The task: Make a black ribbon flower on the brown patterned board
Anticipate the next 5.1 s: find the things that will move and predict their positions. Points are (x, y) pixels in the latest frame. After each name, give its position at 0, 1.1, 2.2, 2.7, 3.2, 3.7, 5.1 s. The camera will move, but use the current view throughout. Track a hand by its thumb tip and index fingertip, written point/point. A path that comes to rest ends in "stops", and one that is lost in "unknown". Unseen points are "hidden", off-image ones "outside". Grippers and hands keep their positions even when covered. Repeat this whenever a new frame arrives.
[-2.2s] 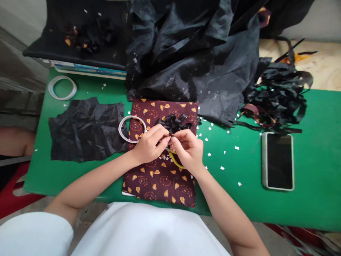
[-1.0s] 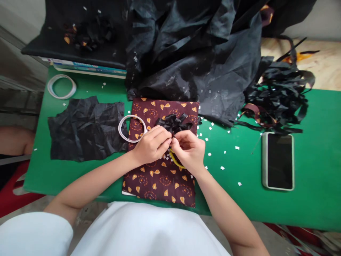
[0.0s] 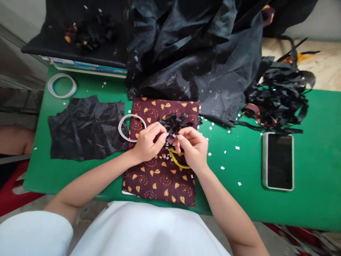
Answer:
left hand: (166, 132)/(164, 138) (169, 135)/(167, 140) (168, 135)/(167, 141) (169, 135)/(166, 140) (169, 137)/(166, 143) (169, 138)/(166, 139) (171, 141)/(171, 141)
right hand: (176, 133)/(178, 137) (174, 134)/(173, 137) (170, 138)/(172, 141) (170, 138)/(172, 143) (171, 139)/(172, 143) stops

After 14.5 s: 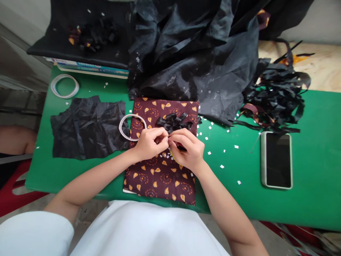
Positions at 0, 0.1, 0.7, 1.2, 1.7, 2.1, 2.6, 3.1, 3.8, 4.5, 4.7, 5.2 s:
small black ribbon piece: (168, 137) (169, 137) (168, 137) (169, 136) (167, 130) (170, 131) (171, 135) (172, 135) (173, 135) (176, 128) stops
left hand: (166, 137)/(164, 142) (166, 137)/(164, 142) (165, 137)/(163, 142) (166, 137)/(164, 142) (166, 131)/(164, 137) (167, 133)/(166, 138) (170, 134)/(166, 139) (169, 135)/(166, 139) (172, 138)/(170, 135) (169, 130)/(169, 128) (170, 128)/(170, 128) (171, 129)/(171, 131)
right hand: (171, 142)/(167, 142) (171, 142)/(168, 142) (170, 142)/(166, 140) (170, 142)/(167, 143) (172, 141)/(174, 145) (172, 138)/(170, 132) (173, 139)/(173, 139) (174, 137)/(176, 139) (172, 137)/(175, 140) (184, 129)/(180, 131) (183, 129)/(179, 130) (180, 128)/(177, 128)

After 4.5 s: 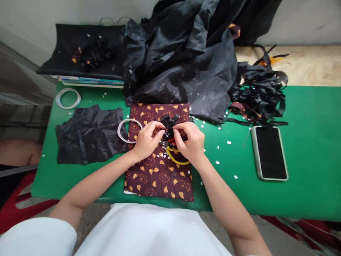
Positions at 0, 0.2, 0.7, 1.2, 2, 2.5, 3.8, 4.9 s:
brown patterned board with black ribbon flower: (159, 151) (159, 151) (159, 151) (159, 151) (159, 151) (159, 151) (158, 154) (222, 80)
red and yellow scissors: (174, 150) (174, 150) (174, 150) (174, 150) (174, 150) (174, 153) (238, 188) (238, 188)
left hand: (163, 130)/(163, 129) (164, 128)/(164, 129) (166, 129)/(165, 131) (159, 133)/(162, 130) (156, 133)/(160, 131) (156, 137)/(159, 138) (131, 149)/(123, 160) (164, 131)/(167, 117)
right hand: (176, 129)/(173, 131) (176, 129)/(173, 130) (174, 128)/(171, 129) (170, 132)/(166, 133) (180, 130)/(175, 126) (174, 152)/(175, 147) (183, 170)/(190, 175) (250, 125)/(230, 119)

